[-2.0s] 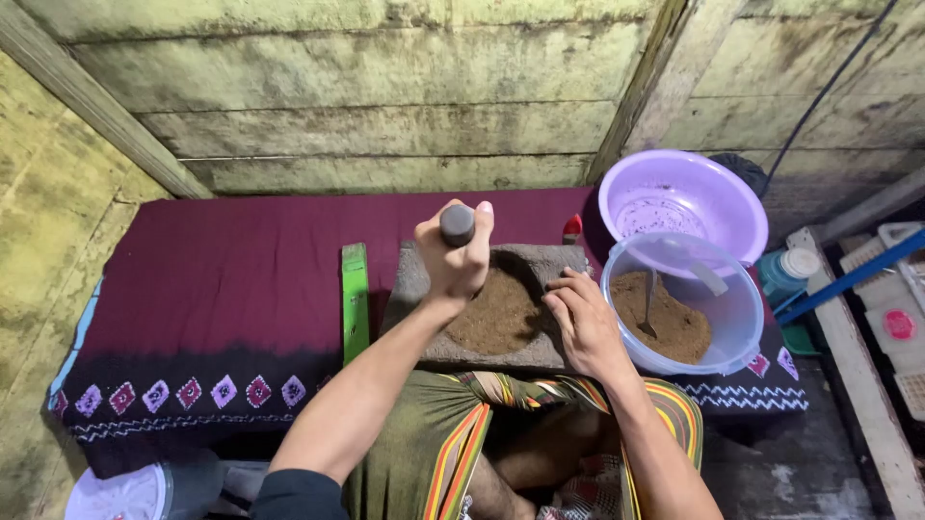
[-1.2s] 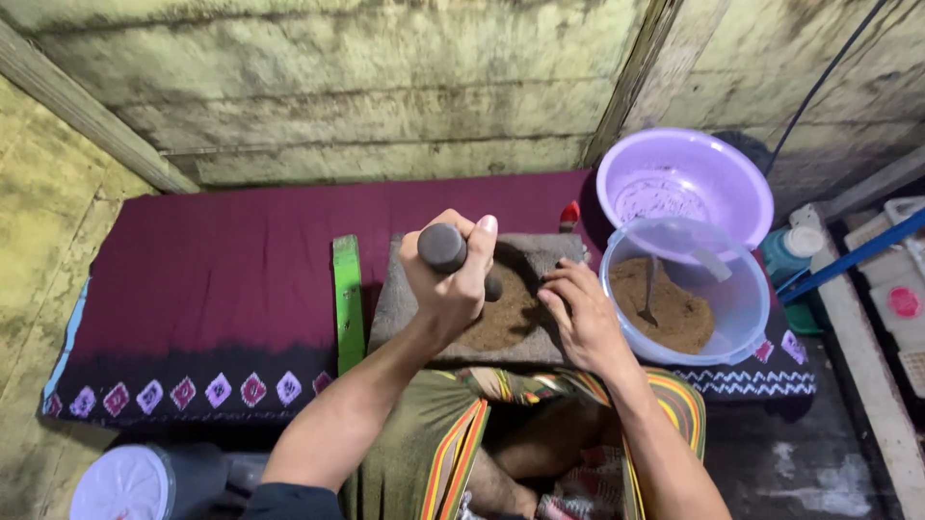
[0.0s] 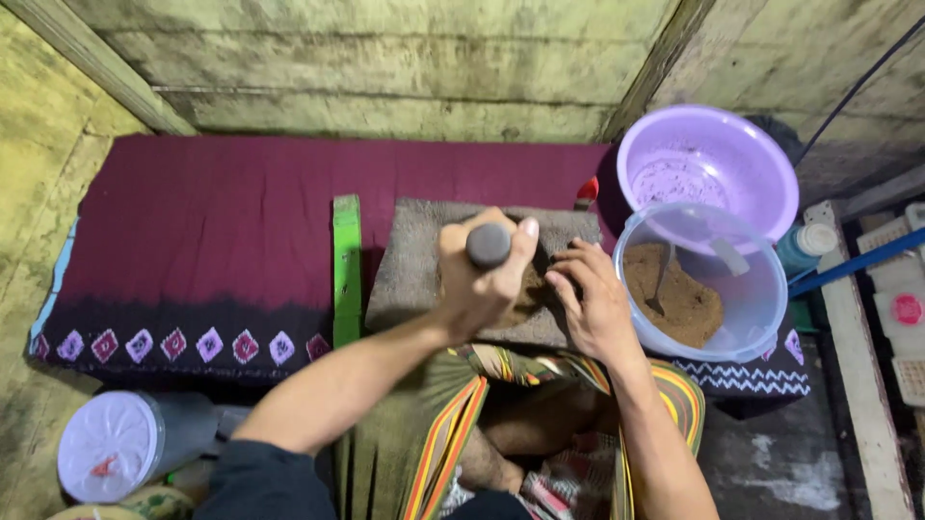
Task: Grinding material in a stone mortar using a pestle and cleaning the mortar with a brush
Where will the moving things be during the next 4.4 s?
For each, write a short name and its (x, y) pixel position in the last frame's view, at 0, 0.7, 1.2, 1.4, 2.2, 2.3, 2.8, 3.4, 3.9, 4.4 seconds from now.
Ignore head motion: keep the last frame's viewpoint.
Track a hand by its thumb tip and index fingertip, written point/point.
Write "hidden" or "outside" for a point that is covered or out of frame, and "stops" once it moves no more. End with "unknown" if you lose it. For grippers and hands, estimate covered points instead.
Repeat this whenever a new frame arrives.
dark gray rod pestle: (490, 254) (501, 246) (459, 255) (436, 275) (443, 270) (424, 270) (440, 264) (461, 239) (468, 252) (466, 249)
left hand: (526, 224)/(526, 255) (547, 205)/(539, 247) (501, 213)/(496, 257) (472, 241)/(457, 283) (499, 244)/(485, 265) (481, 244)/(467, 272) (491, 235)/(466, 273) (507, 217)/(485, 255) (518, 234)/(496, 268) (507, 232)/(493, 267)

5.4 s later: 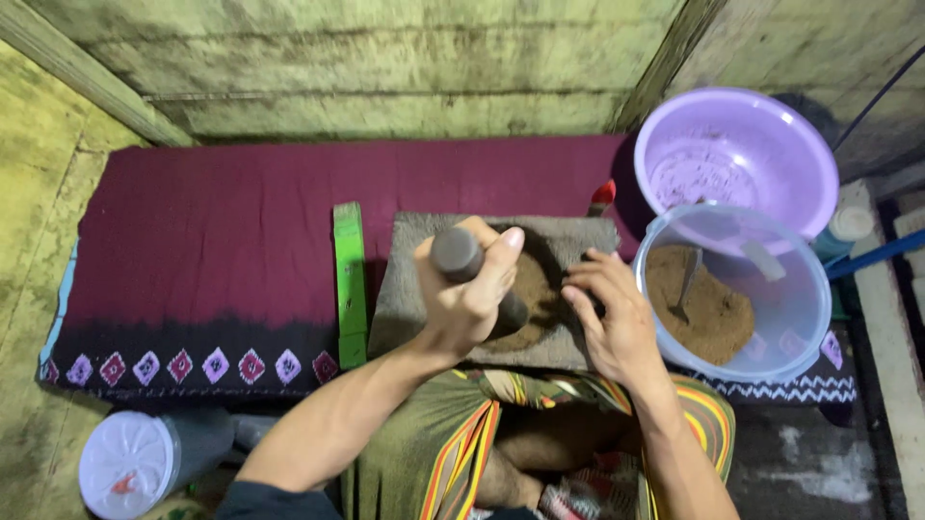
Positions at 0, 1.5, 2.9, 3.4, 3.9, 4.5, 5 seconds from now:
dark gray rod pestle: (468, 267) (429, 253) (480, 300) (457, 281) (382, 348) (374, 342) (406, 315)
left hand: (516, 237)/(506, 283) (471, 208)/(471, 252) (570, 294)/(543, 333) (522, 242)/(512, 292) (301, 290)/(318, 343) (313, 349)/(324, 345) (423, 329)/(391, 290)
right hand: (562, 288)/(563, 287) (569, 296)/(568, 293) (570, 290)/(568, 289) (571, 290)/(570, 286) (560, 296)/(556, 274) (437, 339)/(414, 302) (438, 309)/(423, 284)

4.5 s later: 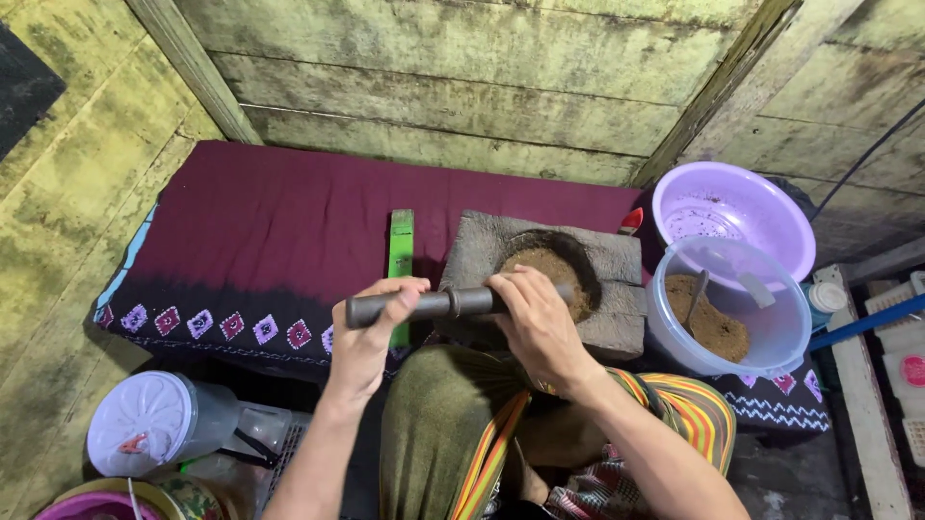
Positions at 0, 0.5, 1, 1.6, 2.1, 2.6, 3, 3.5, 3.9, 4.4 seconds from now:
dark gray rod pestle: (455, 302) (468, 298) (473, 285) (478, 284) (469, 285) (477, 285) (476, 292) (475, 290) (472, 294) (468, 300)
metal spoon: (694, 302) (694, 302) (694, 302) (694, 302) (689, 309) (744, 333) (788, 341) (759, 339) (613, 309) (597, 313)
left hand: (418, 292)/(421, 294) (482, 309)/(455, 277) (487, 294)/(469, 275) (491, 296)/(467, 276) (496, 293)/(471, 275) (502, 292)/(477, 275) (505, 299)/(478, 278) (503, 293)/(473, 278) (498, 303)/(467, 287) (494, 307)/(462, 286)
right hand: (496, 316)/(488, 277) (495, 296)/(485, 274) (509, 295)/(489, 274) (561, 305)/(560, 275) (687, 305)/(693, 301) (749, 325)/(749, 328) (821, 342)/(842, 338) (785, 358)/(806, 364) (626, 332)/(634, 325) (610, 350)/(617, 318)

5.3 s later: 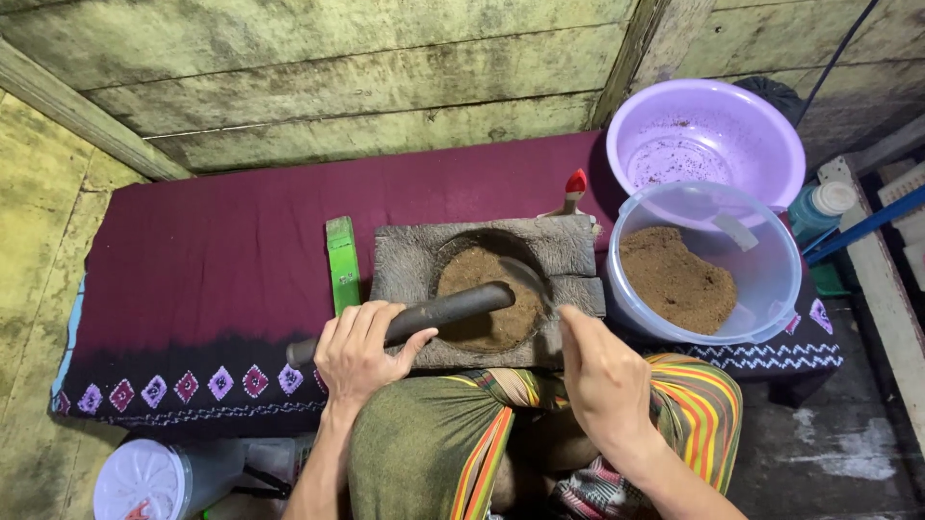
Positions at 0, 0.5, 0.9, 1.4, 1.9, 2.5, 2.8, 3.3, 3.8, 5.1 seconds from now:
dark gray rod pestle: (405, 322) (406, 322) (402, 321) (403, 319) (403, 318) (402, 316) (401, 317) (403, 317) (402, 316) (370, 319)
metal spoon: (549, 299) (558, 299) (547, 308) (552, 307) (550, 304) (551, 303) (551, 308) (551, 308) (559, 306) (525, 312)
left hand: (433, 327)/(397, 307) (433, 327)/(398, 306) (431, 324)/(398, 305) (432, 323)/(396, 303) (432, 322)/(397, 302) (431, 319)/(397, 300) (430, 319)/(397, 300) (431, 321)/(396, 301) (431, 318)/(397, 299) (401, 315)/(366, 299)
right hand: (567, 329)/(569, 305) (578, 334)/(586, 311) (577, 342)/(575, 320) (597, 339)/(587, 314) (589, 334)/(583, 316) (594, 332)/(585, 316) (590, 342)/(579, 321) (586, 342)/(579, 321) (593, 338)/(587, 318) (545, 341)/(544, 313)

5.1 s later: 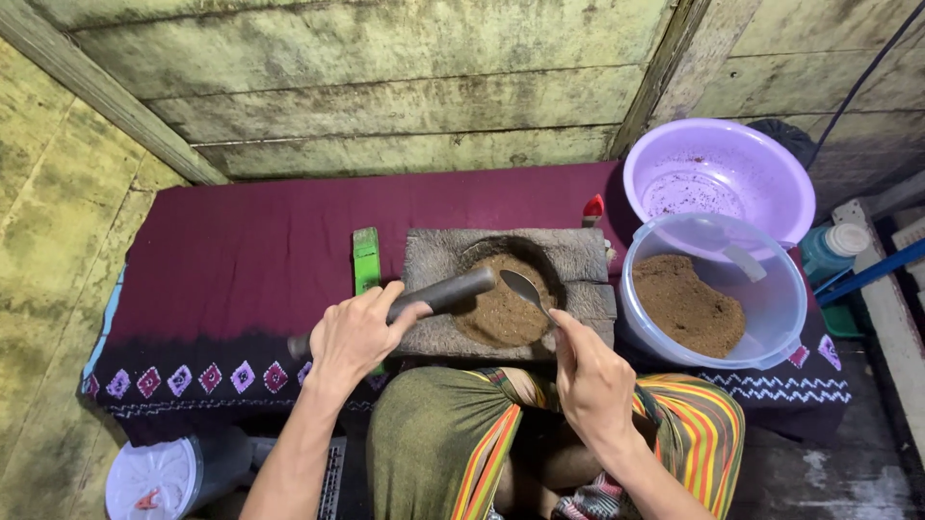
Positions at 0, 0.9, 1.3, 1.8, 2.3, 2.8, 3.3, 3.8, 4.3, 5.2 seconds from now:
right hand: (559, 337)/(559, 311) (553, 337)/(549, 311) (552, 335)/(550, 313) (547, 331)/(543, 305) (547, 328)/(542, 304) (554, 330)/(555, 308) (548, 335)/(552, 307) (548, 329)/(549, 301) (546, 330)/(541, 301) (559, 334)/(560, 310)

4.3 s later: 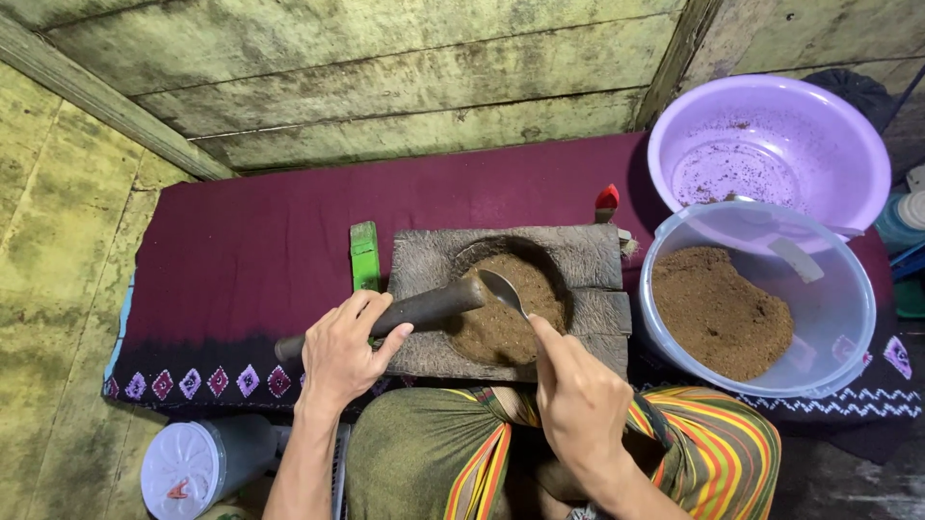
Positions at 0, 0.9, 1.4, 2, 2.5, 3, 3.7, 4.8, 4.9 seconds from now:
metal spoon: (523, 313) (538, 322) (528, 326) (528, 327) (529, 339) (530, 360) (745, 359) stops
paintbrush with red-tipped handle: (604, 214) (604, 214) (604, 214) (604, 214) (604, 214) (604, 214) (604, 214) (607, 192) (632, 175)
right hand: (546, 345)/(541, 313) (558, 355)/(559, 328) (549, 355)/(549, 328) (551, 354)/(552, 322) (552, 361)/(553, 328) (555, 366)/(560, 343) (776, 324)/(794, 314) (618, 177)/(623, 164) (660, 150)/(679, 139)

